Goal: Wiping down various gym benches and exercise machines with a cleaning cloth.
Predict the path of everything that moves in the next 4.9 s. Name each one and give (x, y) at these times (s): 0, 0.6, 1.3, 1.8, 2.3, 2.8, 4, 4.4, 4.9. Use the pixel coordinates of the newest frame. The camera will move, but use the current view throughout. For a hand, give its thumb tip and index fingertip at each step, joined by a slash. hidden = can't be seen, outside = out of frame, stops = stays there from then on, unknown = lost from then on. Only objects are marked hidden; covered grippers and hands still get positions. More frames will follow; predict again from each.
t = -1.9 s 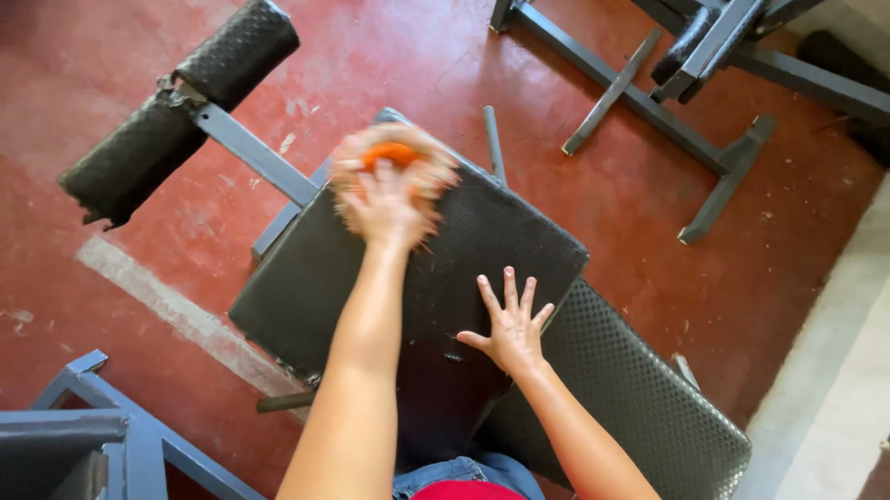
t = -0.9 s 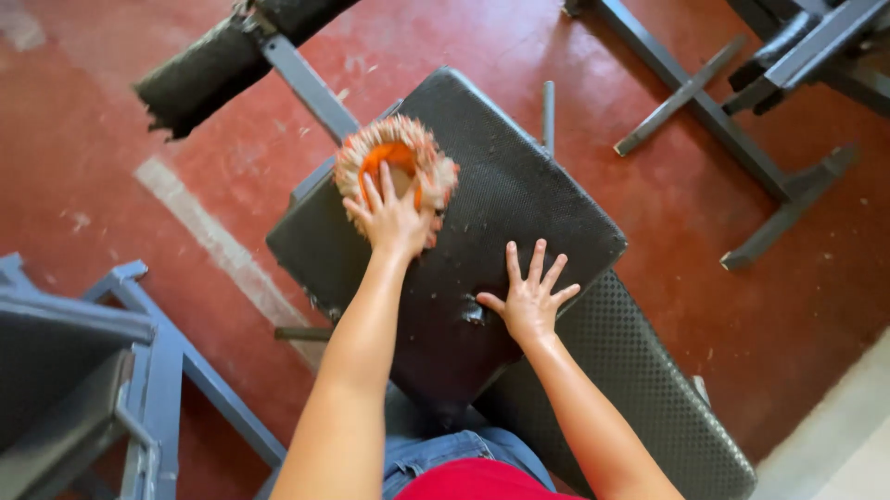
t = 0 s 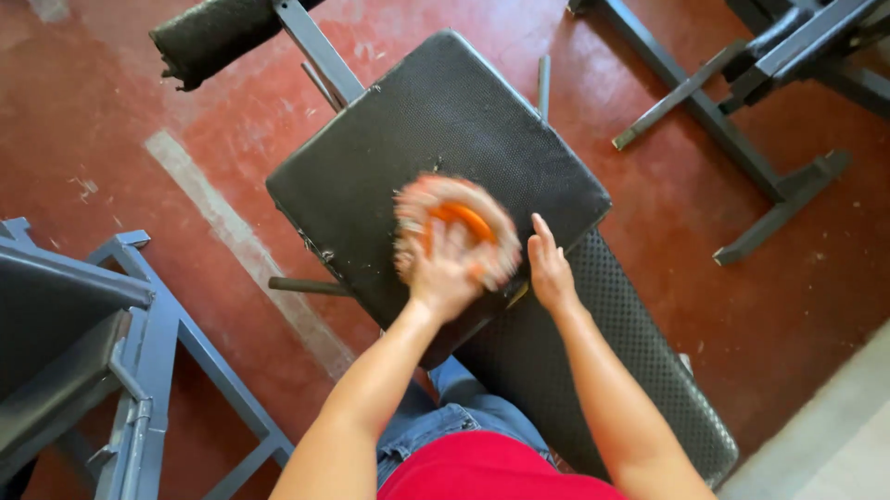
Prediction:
orange and white fringed mop-head cloth: (458, 231) (515, 267) (536, 228) (593, 146) (523, 73) (464, 10) (426, 304) (422, 342) (423, 285)
left hand: (473, 276)/(478, 254) (527, 302)/(546, 281) (534, 270)/(551, 249) (578, 155)/(593, 134) (522, 118)/(551, 86) (486, 27)/(474, 4) (456, 328)/(438, 317) (427, 350)/(431, 352) (472, 330)/(448, 275)
right hand: (532, 242)/(536, 217) (548, 234)/(548, 208) (589, 225)/(602, 198) (558, 135)/(578, 116) (488, 133)/(527, 110) (462, 145)/(488, 109) (452, 256)/(457, 221) (464, 251)/(466, 226) (496, 264)/(516, 247)

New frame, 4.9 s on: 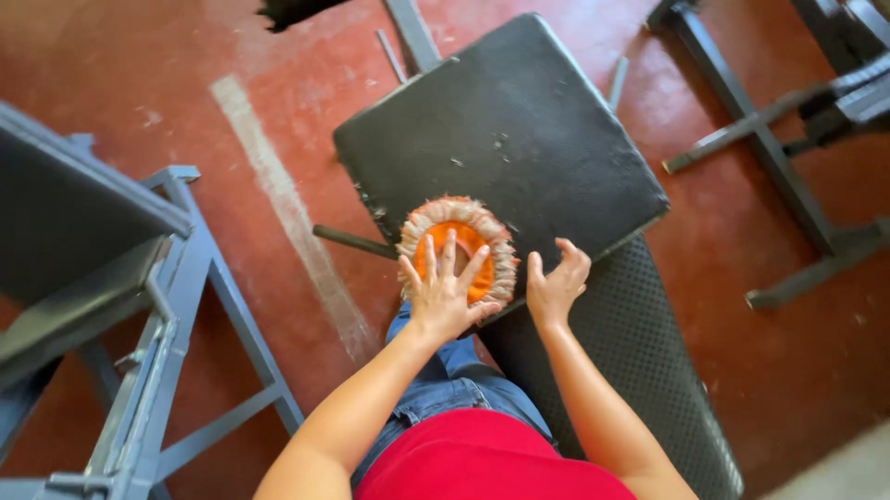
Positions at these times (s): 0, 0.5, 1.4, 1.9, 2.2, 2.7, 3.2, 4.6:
orange and white fringed mop-head cloth: (456, 258) (490, 271) (368, 183) (288, 183) (266, 135) (434, 208) (551, 262) (470, 33)
square black cushion pad: (501, 169) (501, 169) (511, 51) (482, 81) (486, 173) (494, 174) (508, 143) (508, 143)
left hand: (498, 313)/(483, 253) (485, 325)/(521, 301) (332, 178)/(369, 180) (246, 169)/(284, 191) (271, 154)/(315, 179) (464, 230)/(457, 185) (557, 291)/(577, 262) (479, 44)/(491, 11)
right hand: (530, 256)/(555, 241) (567, 270)/(550, 285) (481, 156)/(528, 135) (478, 207)/(451, 180) (450, 273)/(434, 242) (562, 260)/(582, 242) (602, 242)/(613, 238) (484, 89)/(481, 28)

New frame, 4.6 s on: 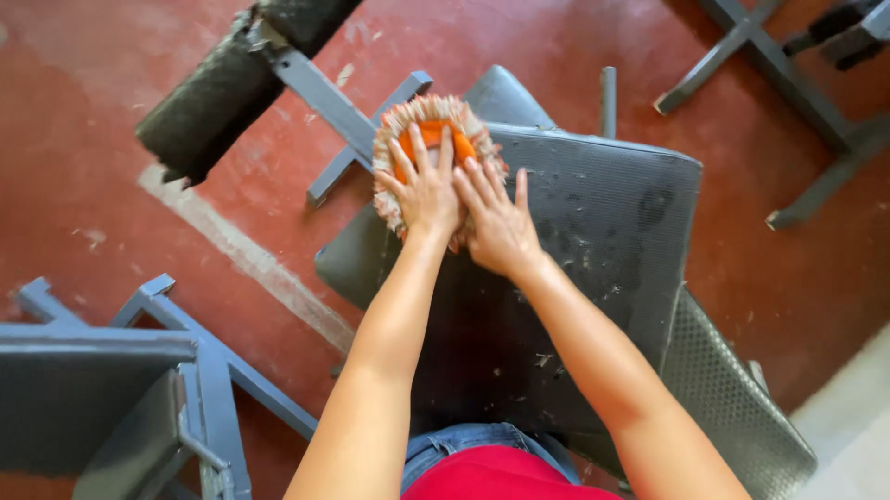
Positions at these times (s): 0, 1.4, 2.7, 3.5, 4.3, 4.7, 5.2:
orange and white fringed mop-head cloth: (437, 164) (626, 355) (536, 318) (536, 185) (646, 320) (559, 339) (451, 368)
left hand: (451, 173)/(452, 132) (617, 397)/(656, 382) (546, 346)/(573, 321) (593, 235)/(620, 198) (652, 355)/(685, 336) (531, 332)/(560, 311) (502, 371)/(467, 348)
right hand: (479, 233)/(455, 175) (600, 377)/(618, 343) (500, 348)/(512, 311) (517, 219)/(516, 186) (622, 350)/(647, 322) (539, 404)/(539, 358) (546, 419)/(553, 373)

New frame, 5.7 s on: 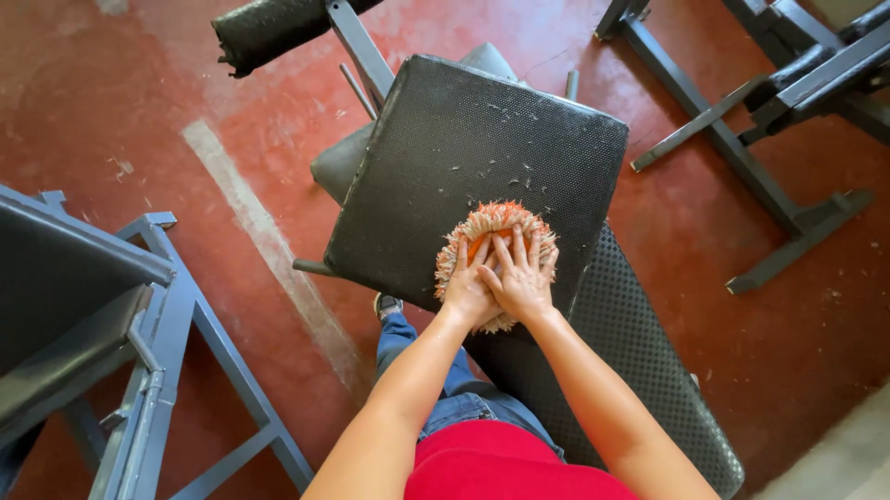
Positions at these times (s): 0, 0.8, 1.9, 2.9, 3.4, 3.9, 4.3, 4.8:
orange and white fringed mop-head cloth: (496, 264) (486, 260) (429, 181) (422, 78) (431, 75) (486, 177) (488, 233) (519, 161)
left hand: (509, 300)/(514, 257) (494, 290)/(505, 251) (435, 212)/(450, 174) (430, 95)/(437, 66) (441, 96)/(451, 66) (493, 204)/(509, 174) (497, 266)/(514, 232) (524, 194)/(543, 161)
right hand: (480, 272)/(495, 239) (467, 263)/(485, 232) (410, 179)/(435, 157) (404, 71)/(423, 57) (418, 73)/(435, 55) (476, 182)/(493, 156) (474, 239)/(490, 208) (506, 158)/(528, 131)

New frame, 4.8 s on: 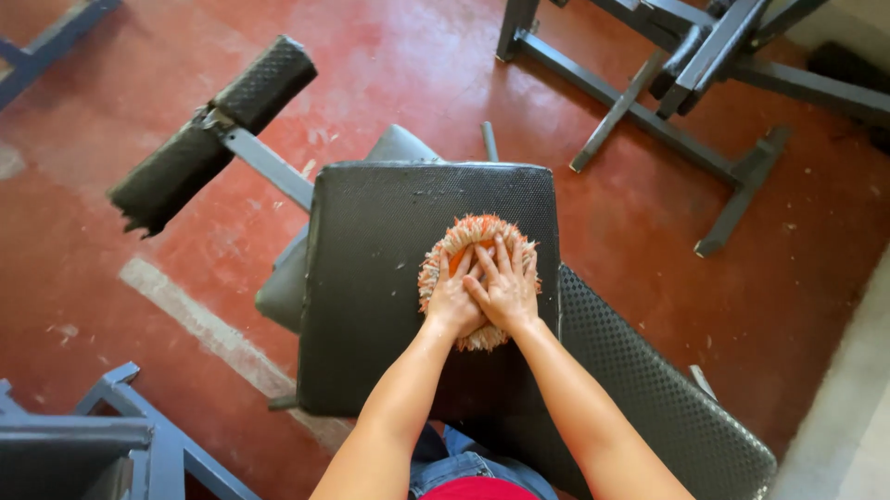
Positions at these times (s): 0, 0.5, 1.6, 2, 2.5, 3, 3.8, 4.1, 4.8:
orange and white fringed mop-head cloth: (478, 278) (501, 201) (361, 307) (403, 384) (554, 390) (536, 335) (508, 202) (452, 187) (359, 326)
left hand: (495, 309)/(501, 269) (510, 223)/(521, 192) (378, 329)/(369, 299) (437, 412)/(421, 370) (568, 433)/(578, 393) (553, 359)/(563, 322) (516, 215)/(524, 185) (459, 200)/(464, 169) (374, 348)/(361, 315)
right hand: (465, 281)/(476, 247) (491, 199)/(503, 174) (332, 320)/(331, 287) (396, 412)/(392, 371) (550, 411)/(560, 377) (525, 335)/(539, 306) (495, 195)/(510, 177) (436, 181)/(450, 163) (333, 345)/(325, 311)

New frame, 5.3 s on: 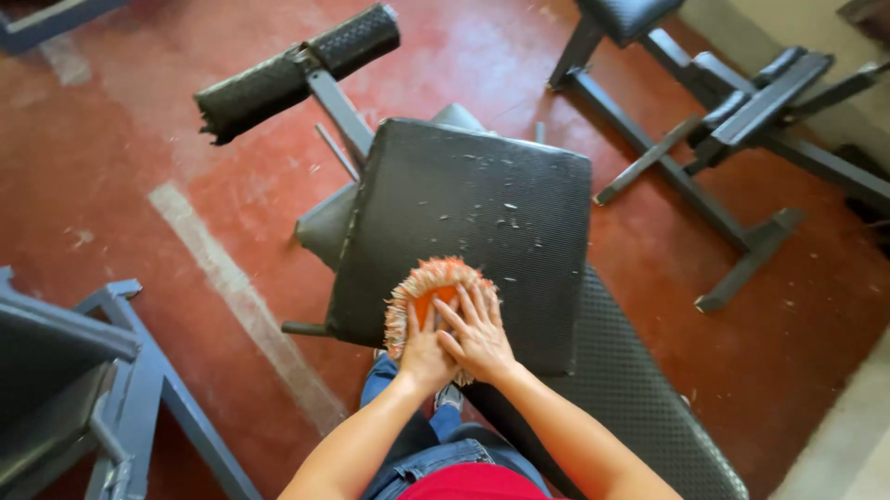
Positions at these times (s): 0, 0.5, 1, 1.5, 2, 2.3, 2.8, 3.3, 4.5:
orange and white fringed mop-head cloth: (441, 315) (507, 297) (483, 214) (412, 183) (411, 276) (469, 313) (528, 324) (532, 304) (522, 312)
square black cushion pad: (464, 244) (464, 244) (464, 244) (464, 244) (464, 244) (464, 244) (464, 244) (464, 244) (515, 288)
left hand: (465, 355)/(467, 317) (516, 330)/(534, 293) (487, 238)/(507, 208) (418, 206)/(432, 174) (432, 304)/(436, 266) (486, 360)/(499, 314) (542, 365)/(566, 332) (546, 350)/(570, 313) (516, 280)/(532, 299)
right hand: (438, 336)/(435, 302) (488, 304)/(511, 269) (466, 214)/(488, 185) (388, 181)/(406, 156) (392, 293)/(401, 252) (460, 345)/(470, 301) (584, 318)/(587, 313) (582, 292)/(582, 307) (552, 338)/(556, 321)

